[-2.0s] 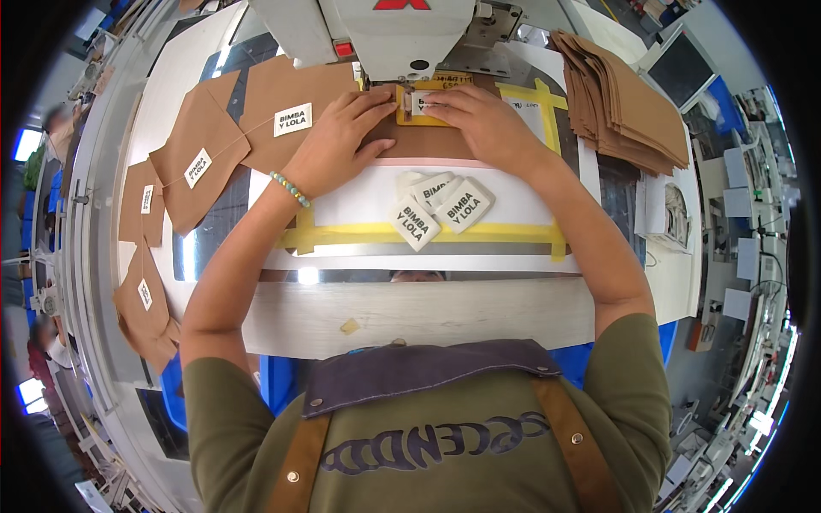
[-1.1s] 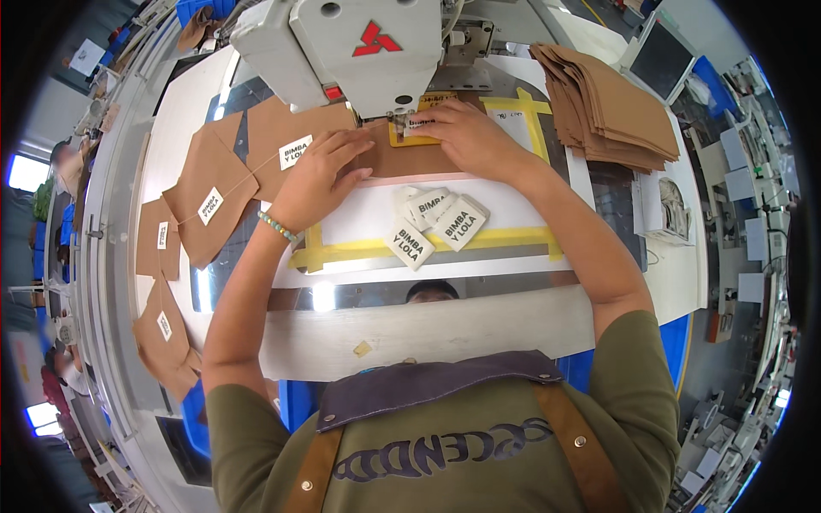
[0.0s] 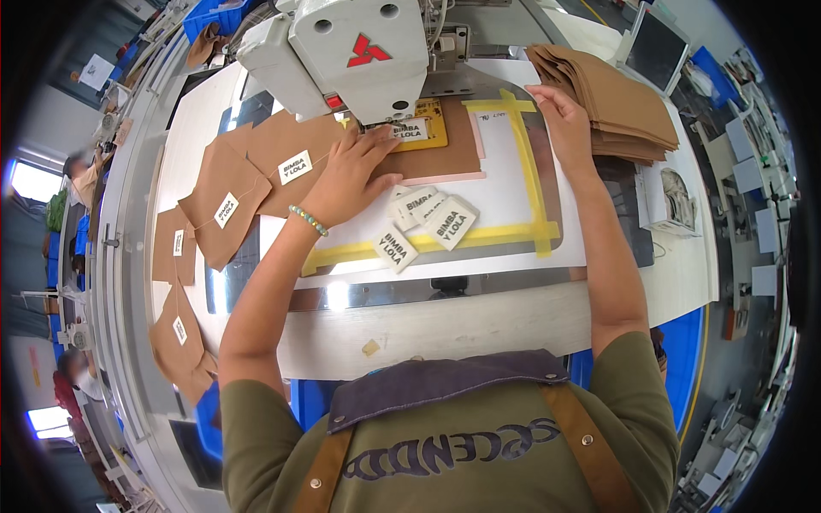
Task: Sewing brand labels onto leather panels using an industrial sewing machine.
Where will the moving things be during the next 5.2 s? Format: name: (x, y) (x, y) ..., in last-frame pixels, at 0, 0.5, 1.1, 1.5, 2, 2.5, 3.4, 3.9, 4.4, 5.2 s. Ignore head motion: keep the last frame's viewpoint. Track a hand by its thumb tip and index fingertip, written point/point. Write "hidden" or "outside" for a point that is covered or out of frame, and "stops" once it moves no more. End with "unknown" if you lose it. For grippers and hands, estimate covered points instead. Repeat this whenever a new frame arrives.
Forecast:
brown leather panel: (421, 154) (409, 166) (410, 161) (403, 150) (396, 156) (430, 168) (289, 156) stops
white BIMBA Y LOLA label: (408, 131) (392, 141) (392, 137) (392, 126) (390, 130) (390, 130) (282, 152) stops
brown leather panel: hidden hidden hidden hidden hidden hidden hidden (605, 97) (613, 96) (548, 100)
brown leather panel with label: (293, 163) (293, 163) (293, 163) (293, 163) (293, 163) (293, 163) (226, 178) (224, 188) stops
brown leather panel with label: (226, 208) (226, 208) (226, 208) (226, 208) (226, 208) (226, 208) (193, 212) stops
left hand: (391, 176)/(395, 139) (394, 177)/(397, 148) (394, 174)/(399, 145) (385, 167)/(387, 132) (349, 178)/(349, 143) (380, 178)/(380, 150) (245, 185)/(243, 163) unknown
right hand: (538, 96)/(527, 89) (535, 99)/(525, 92) (535, 98)/(524, 92) (527, 105)/(518, 101) (458, 169)/(457, 154) (484, 181)/(494, 168) (504, 188)/(502, 175) (602, 123)/(604, 104) (607, 119)/(612, 108) (527, 142)/(516, 134)

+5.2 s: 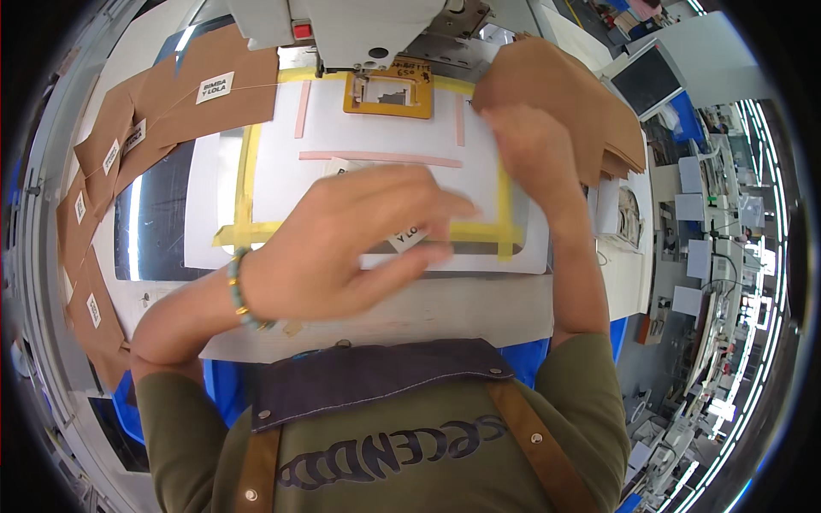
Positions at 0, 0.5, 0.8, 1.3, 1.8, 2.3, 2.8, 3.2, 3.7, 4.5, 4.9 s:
brown leather panel: (539, 92) (416, 118) (379, 122) stops
white BIMBA Y LOLA label: (333, 242) (333, 242) (333, 242) (333, 242) (333, 242) (333, 242) (333, 242) (332, 235) (340, 236) (361, 175) (385, 96)
left hand: (425, 270)/(466, 219) (355, 154)/(360, 145) (301, 151)/(319, 123) (307, 192)/(317, 141) (311, 190)/(314, 141) (304, 191)/(313, 143) (307, 190)/(307, 154) (301, 208)/(309, 184) (314, 225)/(324, 202) (343, 193)/(348, 169) (330, 160)/(337, 128)
right hand: (500, 127)/(490, 116) (458, 170)/(451, 159) (450, 172)/(449, 142) (448, 184)/(455, 132) (446, 194)/(449, 142) (445, 197)/(442, 151) (448, 196)/(443, 156) (347, 271)/(334, 252) (350, 272)/(339, 262) (379, 167)/(374, 157) (392, 83)/(391, 80)

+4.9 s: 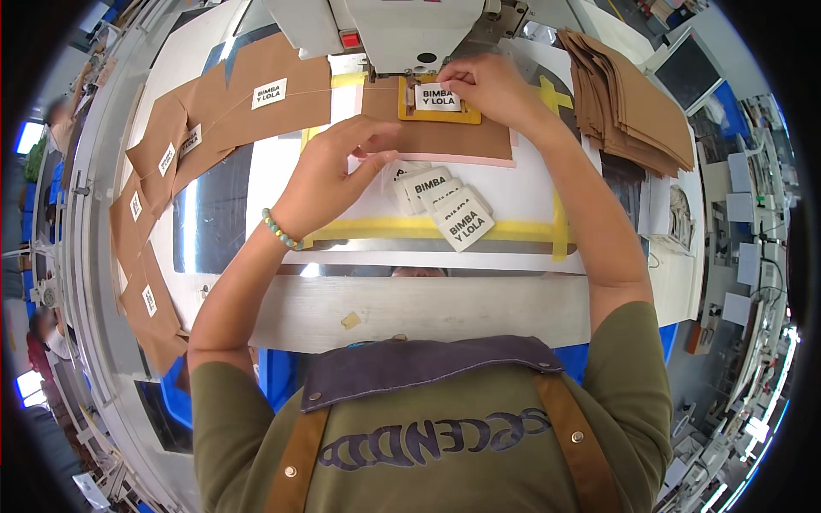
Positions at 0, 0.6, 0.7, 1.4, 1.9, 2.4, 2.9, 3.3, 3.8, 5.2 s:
brown leather panel: (439, 128) (439, 130) (439, 130) (437, 132) (436, 125) (437, 113) (444, 111) (417, 123) (416, 125) (403, 107)
white BIMBA Y LOLA label: (437, 97) (438, 100) (437, 100) (438, 102) (434, 96) (437, 81) (435, 81) (404, 93) (403, 94) (402, 79)
left hand: (389, 161)/(393, 130) (410, 142)/(421, 106) (407, 140)/(417, 106) (389, 136)/(395, 98) (375, 139)/(384, 101) (357, 134)/(372, 101) (393, 131)/(401, 91) (398, 133)/(408, 100) (395, 131)/(412, 105) (343, 126)/(350, 83)
right hand: (443, 85)/(442, 81) (476, 113)/(462, 104) (478, 118)/(463, 107) (461, 115)/(429, 105) (463, 112)/(429, 102) (462, 102)/(436, 88) (558, 92)/(549, 78) (556, 93)/(547, 81) unknown

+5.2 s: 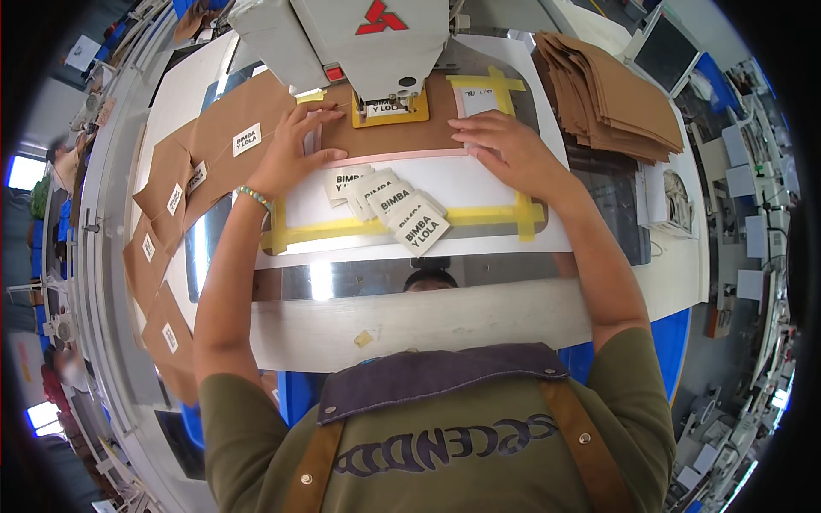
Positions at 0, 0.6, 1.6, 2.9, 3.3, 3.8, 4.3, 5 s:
brown leather panel: (253, 136) (253, 136) (253, 136) (200, 139) stops
white BIMBA Y LOLA label: (246, 139) (246, 139) (246, 139) (204, 140) stops
brown leather panel: (391, 133) (426, 143) (397, 144) (279, 132) (278, 127) stops
white BIMBA Y LOLA label: (387, 105) (420, 117) (399, 134) (271, 136) (271, 130) (275, 122) stops
brown leather panel: hidden hidden hidden (626, 89) (626, 88) (626, 89) (627, 85) (509, 108)
left hand: (337, 157)/(340, 114) (364, 141)/(366, 137) (340, 171)/(342, 167) (218, 183)/(229, 150) (307, 167)/(313, 133) (305, 162)/(315, 136) (373, 171)/(386, 146) (448, 157)/(461, 141)
right hand: (476, 155)/(458, 139) (481, 167)/(482, 151) (483, 163)/(479, 147) (627, 122)/(628, 106) (619, 112)/(620, 102) (625, 111)/(620, 102) (629, 74)/(625, 64) (509, 174)/(502, 154)

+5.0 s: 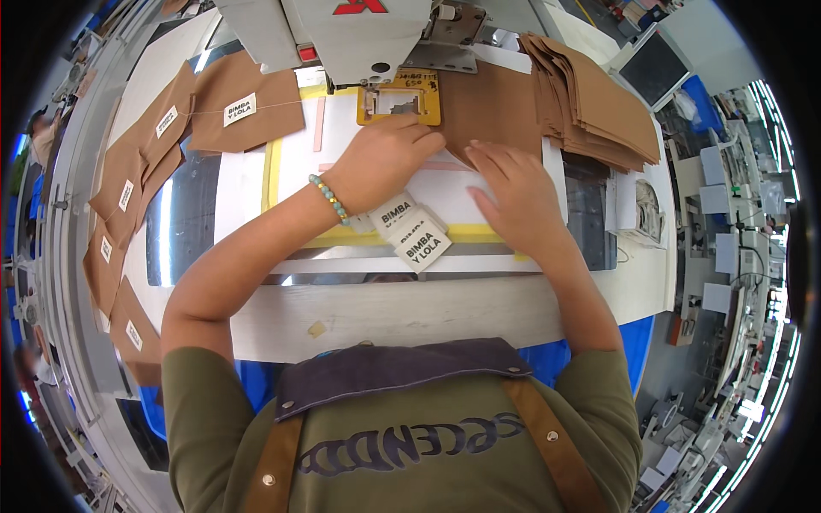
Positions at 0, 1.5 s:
brown leather panel: (488, 113) (393, 137)
left hand: (417, 158)/(433, 143) (316, 196)/(334, 146)
right hand: (480, 181)/(475, 160) (465, 199)/(465, 149)

